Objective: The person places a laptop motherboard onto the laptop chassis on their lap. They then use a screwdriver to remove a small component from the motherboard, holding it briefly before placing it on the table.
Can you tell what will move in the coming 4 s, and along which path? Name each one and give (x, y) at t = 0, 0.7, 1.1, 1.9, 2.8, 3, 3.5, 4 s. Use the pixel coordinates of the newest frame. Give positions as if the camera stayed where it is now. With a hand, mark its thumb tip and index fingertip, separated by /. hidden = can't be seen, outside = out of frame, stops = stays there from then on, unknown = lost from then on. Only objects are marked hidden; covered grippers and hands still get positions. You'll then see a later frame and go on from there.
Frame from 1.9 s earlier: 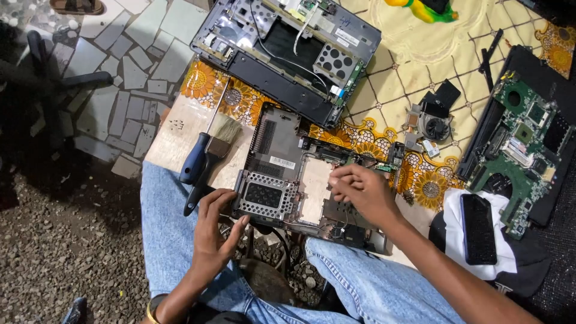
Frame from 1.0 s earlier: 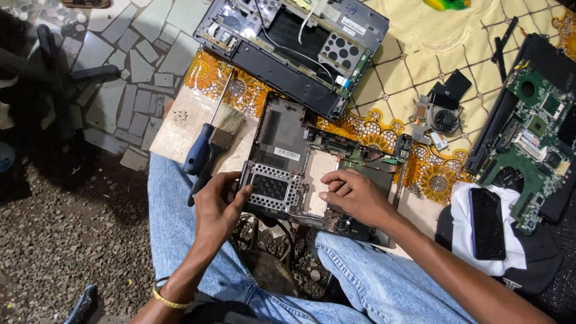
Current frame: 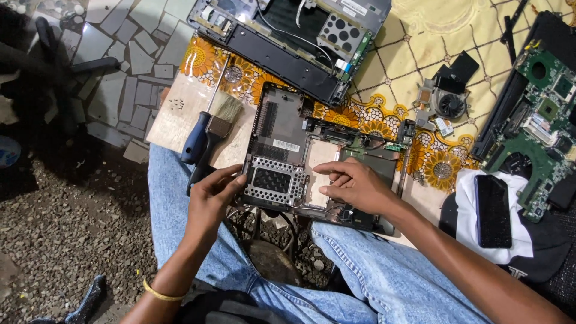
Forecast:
blue screwdriver and paintbrush: (206, 132) (206, 132) (206, 132) (210, 127) (224, 133) (221, 127) (197, 147) (348, 106)
left hand: (247, 179)/(244, 166) (234, 180)/(240, 178) (231, 190)/(226, 182) (206, 135)/(200, 120) (217, 171)/(209, 141) (218, 162)/(210, 118) (199, 175)/(182, 142) (344, 142)/(341, 96)
right hand: (322, 190)/(321, 169) (322, 188)/(321, 169) (323, 185)/(320, 172) (324, 183)/(323, 170) (327, 183)/(324, 170) (326, 184)/(322, 170) (329, 184)/(323, 174) (323, 187)/(322, 185)

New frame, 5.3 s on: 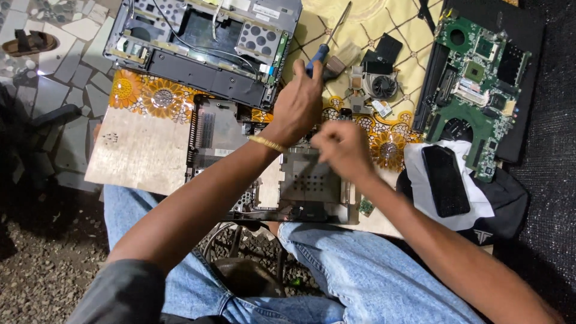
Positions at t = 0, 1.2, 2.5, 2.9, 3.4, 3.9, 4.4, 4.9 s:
left hand: (310, 89)/(315, 61) (210, 209)/(218, 204) (144, 167)/(153, 164) (147, 162)/(154, 160) stops
right hand: (319, 141)/(322, 154) (361, 110)/(364, 111) (371, 91)/(398, 64) (342, 101)/(376, 63) (354, 86)/(386, 61) (501, 94)/(541, 113) (516, 111)/(523, 119) (525, 111)/(527, 116)

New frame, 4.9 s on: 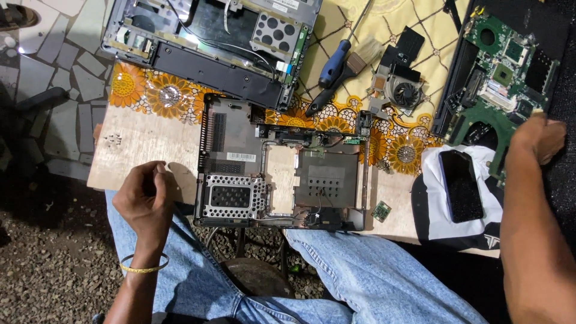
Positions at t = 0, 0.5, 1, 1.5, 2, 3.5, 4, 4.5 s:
green laptop motherboard: (500, 90) (503, 95) (513, 79) (420, 104) (298, 190) (291, 191) (322, 128) (319, 117)
left hand: (156, 166)/(161, 165) (158, 165)/(159, 163) (160, 168)/(160, 166) (157, 176)/(162, 171) (220, 210)/(221, 183) (204, 210)/(216, 185) (204, 158)/(210, 113) (207, 152)/(209, 110)
right hand: (541, 114)/(541, 119) (548, 105)/(540, 130) (552, 84)/(551, 106) (469, 53)/(456, 64) (317, 132)/(336, 140) (366, 140)/(373, 143) (429, 59)/(442, 77) (430, 37)/(448, 51)

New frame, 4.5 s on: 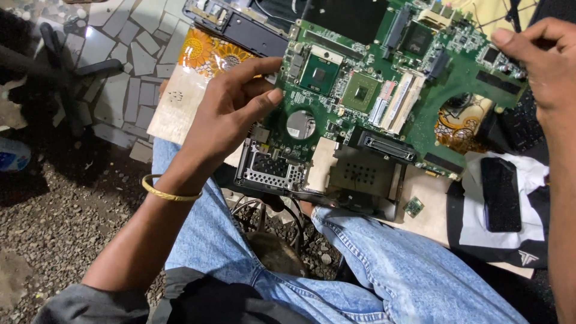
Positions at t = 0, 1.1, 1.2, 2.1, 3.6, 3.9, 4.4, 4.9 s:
green laptop motherboard: (382, 86) (356, 109) (354, 112) (333, 102) (315, 161) (315, 159) stops
left hand: (282, 93)/(284, 62) (270, 126)/(274, 97) (269, 132)/(271, 106) (245, 119)/(239, 99) (247, 170)/(247, 156) (244, 167)/(243, 154) (244, 165)/(242, 152) (246, 155)/(241, 144)
right hand: (497, 32)/(514, 49) (464, 63)/(474, 64) (468, 62)/(477, 60) (484, 59)/(491, 40) (425, 123)/(423, 117) (484, 105)/(483, 102) (435, 209)/(434, 198) (458, 113)/(479, 100)

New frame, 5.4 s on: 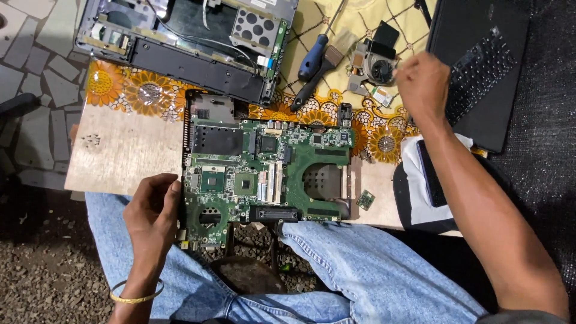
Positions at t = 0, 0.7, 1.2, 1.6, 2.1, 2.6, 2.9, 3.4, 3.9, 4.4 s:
small white-labelled wireless card: (383, 96) (377, 111) (406, 64) (389, 81) (346, 96) (278, 158) (273, 171) (271, 175) (271, 152) (277, 157)
left hand: (177, 185)/(177, 180) (176, 183)/(176, 178) (178, 185)/(178, 181) (178, 186)/(179, 180) (174, 189)/(171, 184) (244, 186)/(249, 165) (271, 196)/(261, 167) (271, 193)/(269, 182) (268, 167)/(269, 164) (277, 179)/(282, 167)
right hand: (398, 69)/(400, 68) (379, 120)/(387, 114) (405, 76)/(412, 58) (394, 78)/(392, 68) (352, 95)/(356, 65) (289, 155)/(281, 131) (278, 164)/(273, 144) (282, 172)/(279, 154) (282, 153)/(282, 142) (286, 152)/(283, 154)

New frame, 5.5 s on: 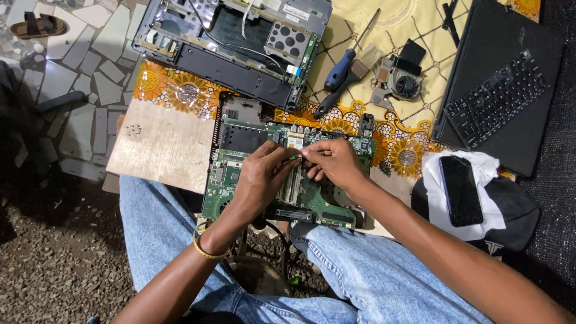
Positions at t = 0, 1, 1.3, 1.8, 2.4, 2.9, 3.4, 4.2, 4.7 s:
laptop cooling fan with heatsink: (401, 82) (401, 82) (401, 82) (401, 82) (401, 82) (401, 82) (401, 82) (398, 78) (400, 70)
left hand: (295, 161)/(298, 153) (294, 166)/(288, 127) (294, 162)/(294, 131) (289, 160)/(294, 131) (290, 161)/(292, 136) (291, 159)/(293, 138) (292, 157)/(295, 137) (290, 158)/(292, 139) (290, 158)/(291, 140)
right hand: (305, 152)/(303, 154) (310, 145)/(306, 123) (309, 149)/(305, 125) (299, 156)/(305, 124) (300, 152)/(305, 123) (301, 153)/(305, 124) (301, 153)/(306, 125) (399, 97)/(400, 94) (405, 107)/(403, 95)

